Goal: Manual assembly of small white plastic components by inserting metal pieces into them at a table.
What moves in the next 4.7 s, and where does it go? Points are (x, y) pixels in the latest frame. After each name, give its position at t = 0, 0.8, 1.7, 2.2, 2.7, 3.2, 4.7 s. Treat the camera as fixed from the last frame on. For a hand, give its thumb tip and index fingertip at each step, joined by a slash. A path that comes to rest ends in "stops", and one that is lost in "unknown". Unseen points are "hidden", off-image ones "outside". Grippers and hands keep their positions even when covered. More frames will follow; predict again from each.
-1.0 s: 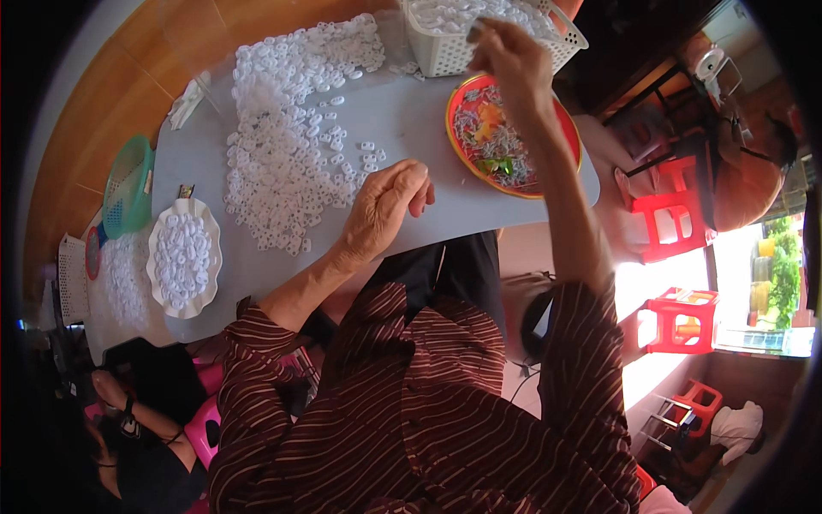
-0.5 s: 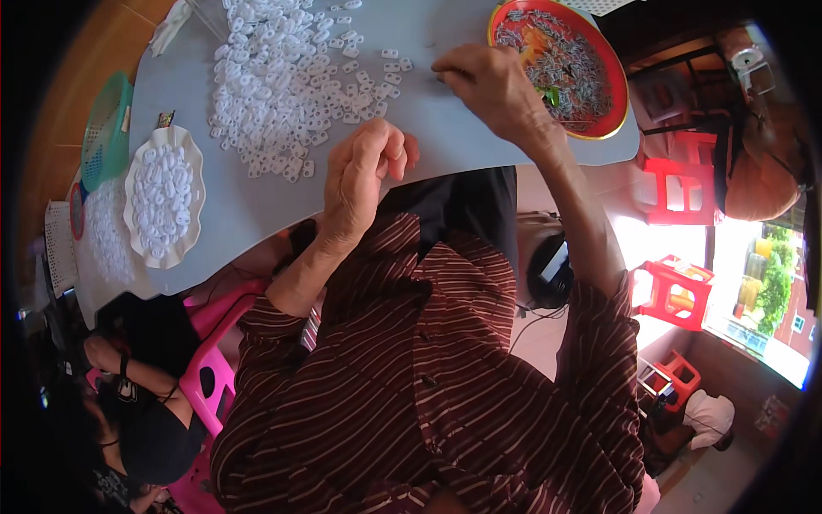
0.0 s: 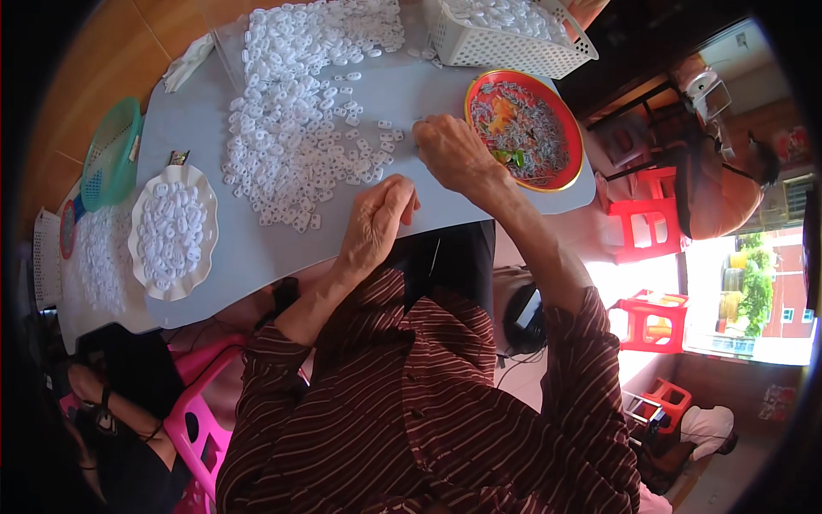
small metal pin: hidden hidden (435, 173) (427, 156) (423, 151) (433, 162) (441, 153)
left hand: (405, 181)/(409, 211) (394, 161)/(393, 175) (369, 107)/(373, 103) (370, 125)/(372, 118) (415, 154)/(418, 144) (423, 151)/(425, 168) (431, 163)/(432, 177)
right hand: (430, 145)/(431, 145) (438, 147)/(437, 139) (444, 178)/(440, 168) (436, 159)/(437, 149) (434, 160)/(437, 141) (439, 165)/(441, 155) (448, 151)/(443, 141)

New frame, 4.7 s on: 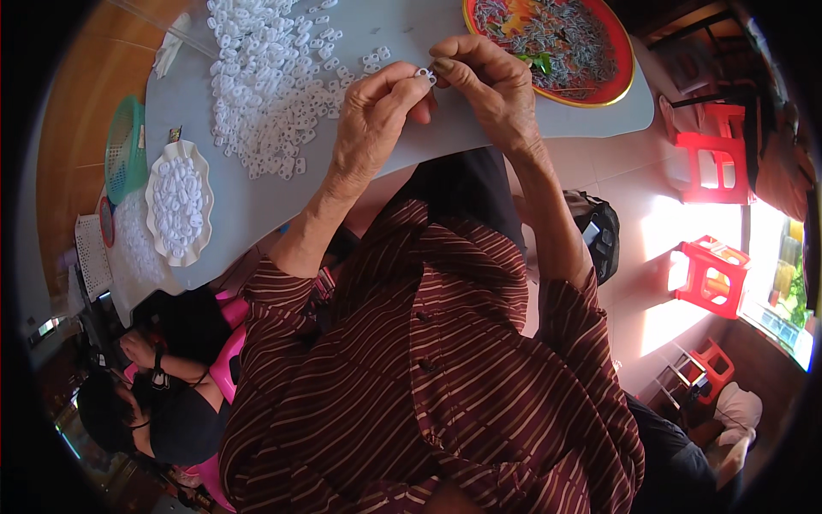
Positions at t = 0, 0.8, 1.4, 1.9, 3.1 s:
right hand: (442, 63)/(436, 54) (444, 63)/(440, 49) (435, 72)/(436, 71) stops

